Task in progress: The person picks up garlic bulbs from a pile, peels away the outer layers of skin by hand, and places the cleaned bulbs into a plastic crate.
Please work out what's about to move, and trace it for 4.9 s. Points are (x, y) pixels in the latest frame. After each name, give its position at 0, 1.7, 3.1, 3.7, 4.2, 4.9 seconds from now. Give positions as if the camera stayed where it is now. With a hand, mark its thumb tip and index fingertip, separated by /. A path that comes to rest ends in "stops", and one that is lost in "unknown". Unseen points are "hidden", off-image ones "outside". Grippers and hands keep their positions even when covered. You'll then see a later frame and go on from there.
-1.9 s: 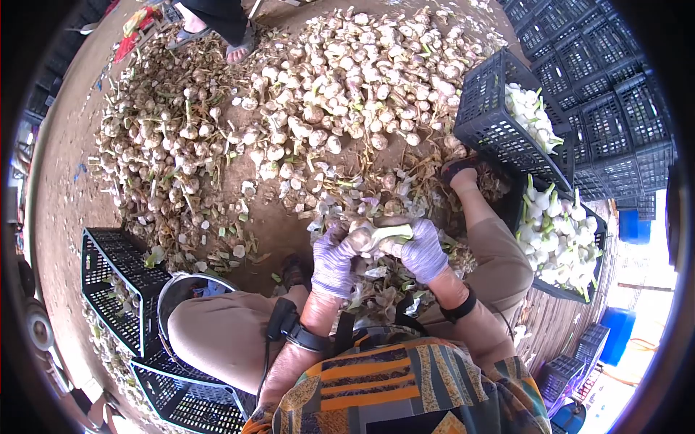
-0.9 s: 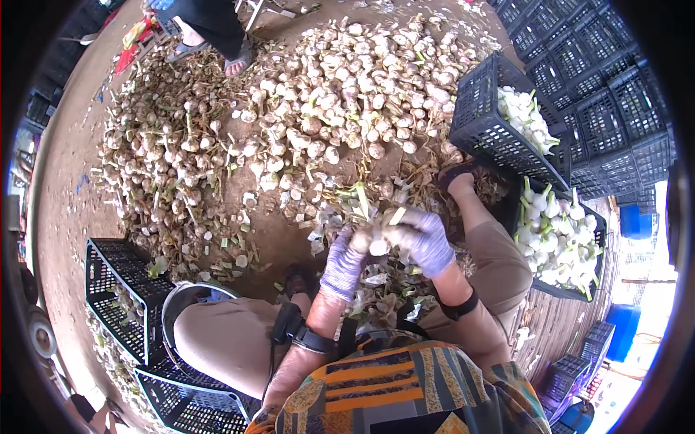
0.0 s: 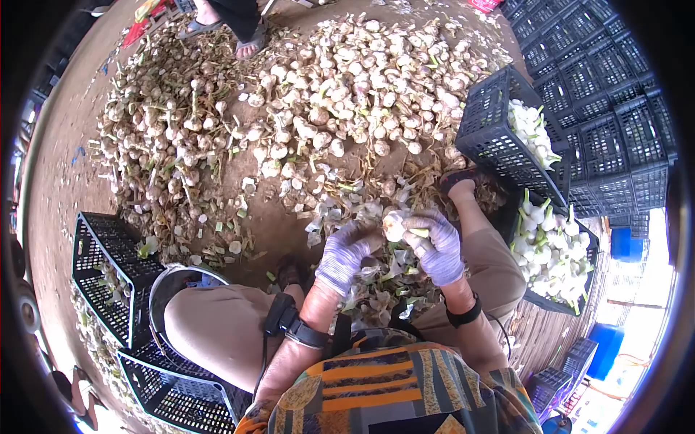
garlic bulb with green stem: (395, 227) (506, 158) hidden hidden hidden hidden
garlic bulb with green stem: hidden hidden (366, 229) (368, 245) (375, 235) (399, 218)
left hand: (379, 240)/(378, 231) (371, 253)/(363, 251) (370, 232)/(368, 220) (357, 221)/(367, 226) (354, 216)/(360, 212) (373, 267)/(372, 259)
right hand: (409, 233)/(409, 223) (510, 172)/(510, 164) (392, 226)/(389, 204) (384, 241)/(374, 221) (393, 224)/(387, 215) (420, 206)/(413, 206)

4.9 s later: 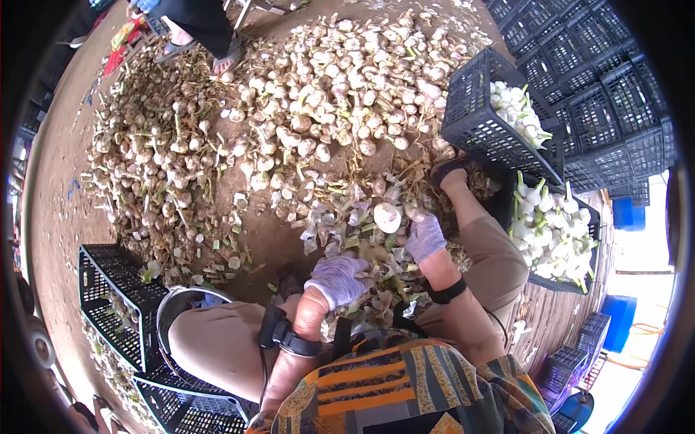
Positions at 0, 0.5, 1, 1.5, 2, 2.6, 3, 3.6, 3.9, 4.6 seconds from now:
garlic bulb with green stem: (388, 218) (373, 234) (407, 222) (544, 225) hidden hidden hidden hidden hidden hidden
garlic bulb with green stem: hidden hidden hidden hidden (321, 150) (316, 221) (332, 237) (344, 237) stops
left hand: (366, 271)/(364, 263) (367, 237)/(369, 243) (359, 252)/(354, 250) (357, 260)/(347, 250) (333, 252)/(328, 241) (324, 225)/(307, 210) (333, 234)/(331, 224) (356, 246)/(337, 220) (357, 250)/(335, 222) (307, 227)/(337, 229)
right hand: (408, 204)/(401, 204) (390, 230)/(388, 222) (427, 216)/(421, 213) (545, 236)/(546, 229) (333, 163)/(332, 147) (328, 217)/(320, 215) (356, 224)/(346, 214) (353, 220)/(354, 216) (359, 223)/(360, 218) (365, 231)/(361, 217)

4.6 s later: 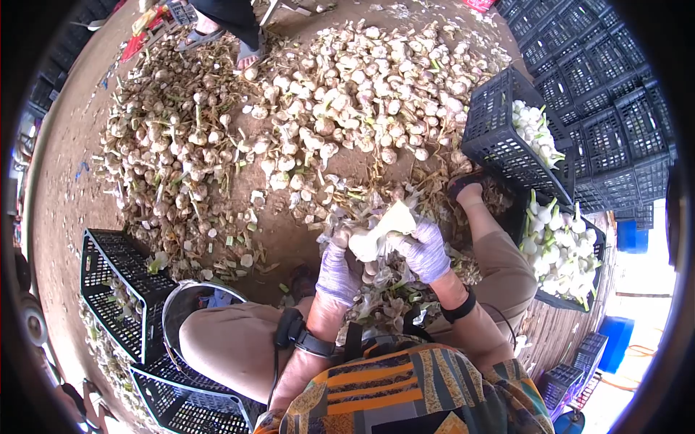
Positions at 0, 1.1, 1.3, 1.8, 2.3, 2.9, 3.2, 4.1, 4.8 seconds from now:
garlic bulb with green stem: (367, 244) (377, 238) (395, 242) (412, 227) (405, 242) (404, 240) (408, 239) (409, 246) hidden
left hand: (339, 230)/(366, 235) (380, 240)/(384, 236) (370, 238)/(372, 226) (395, 281)/(395, 266) (395, 244)/(399, 246) (397, 242)/(400, 241) (393, 245)/(397, 243) (400, 250)/(402, 234) (375, 271)/(364, 267)
right hand: (392, 238)/(389, 225) (415, 238)/(412, 220) (413, 233)/(408, 227) (432, 213)/(425, 214) (423, 239)/(420, 232) (416, 257)/(416, 244) (422, 251)/(424, 239) (423, 250)/(417, 241) (518, 204)/(518, 193)

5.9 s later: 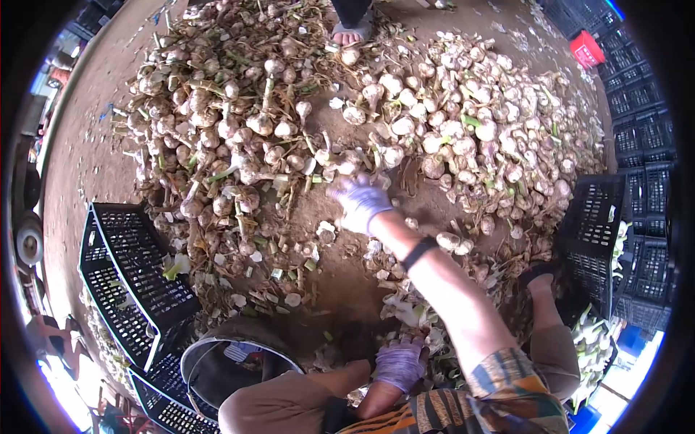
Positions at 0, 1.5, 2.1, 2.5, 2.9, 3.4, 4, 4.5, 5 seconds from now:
garlic bulb with green stem: hidden (476, 370) (492, 378) (493, 381) (495, 383) (488, 388) (489, 377) (507, 340) (548, 363)
left hand: (427, 353)/(420, 334) (477, 383)/(486, 363) (494, 392)/(498, 369) (492, 389)/(500, 370) (498, 395)/(501, 368) (495, 390)/(495, 379) (488, 378)/(489, 359) (430, 389)/(428, 371) (453, 348)/(449, 335)
right hand: (348, 219)/(343, 193) (492, 364)/(491, 350) (508, 380)/(503, 362) (507, 384)/(506, 373) (506, 386)/(507, 378) (502, 378)/(507, 364) (501, 359)/(496, 353) (522, 340)/(518, 335) (552, 366)/(553, 364)

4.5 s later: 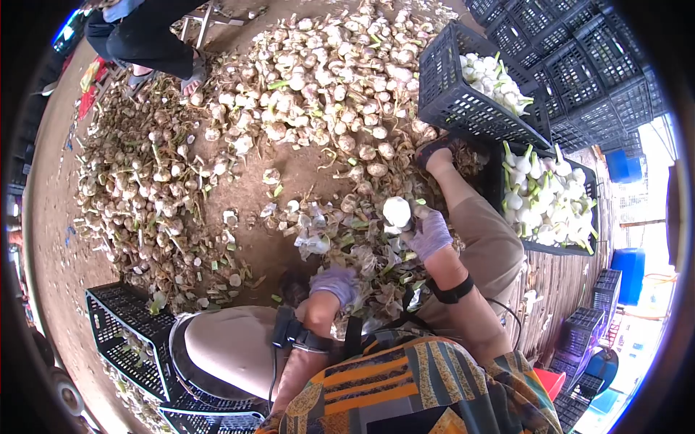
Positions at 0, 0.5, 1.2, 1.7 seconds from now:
garlic bulb with green stem: (397, 212) (455, 205) hidden hidden
garlic bulb with green stem: (350, 203) (350, 203) (345, 216) (340, 229)
left hand: (359, 293)/(351, 279) (344, 243)/(338, 235) (341, 257)/(337, 246) (358, 242)/(341, 218)
right hand: (414, 204)/(408, 201) (464, 206)/(464, 204) (349, 213)/(339, 201) (369, 211)/(361, 219)

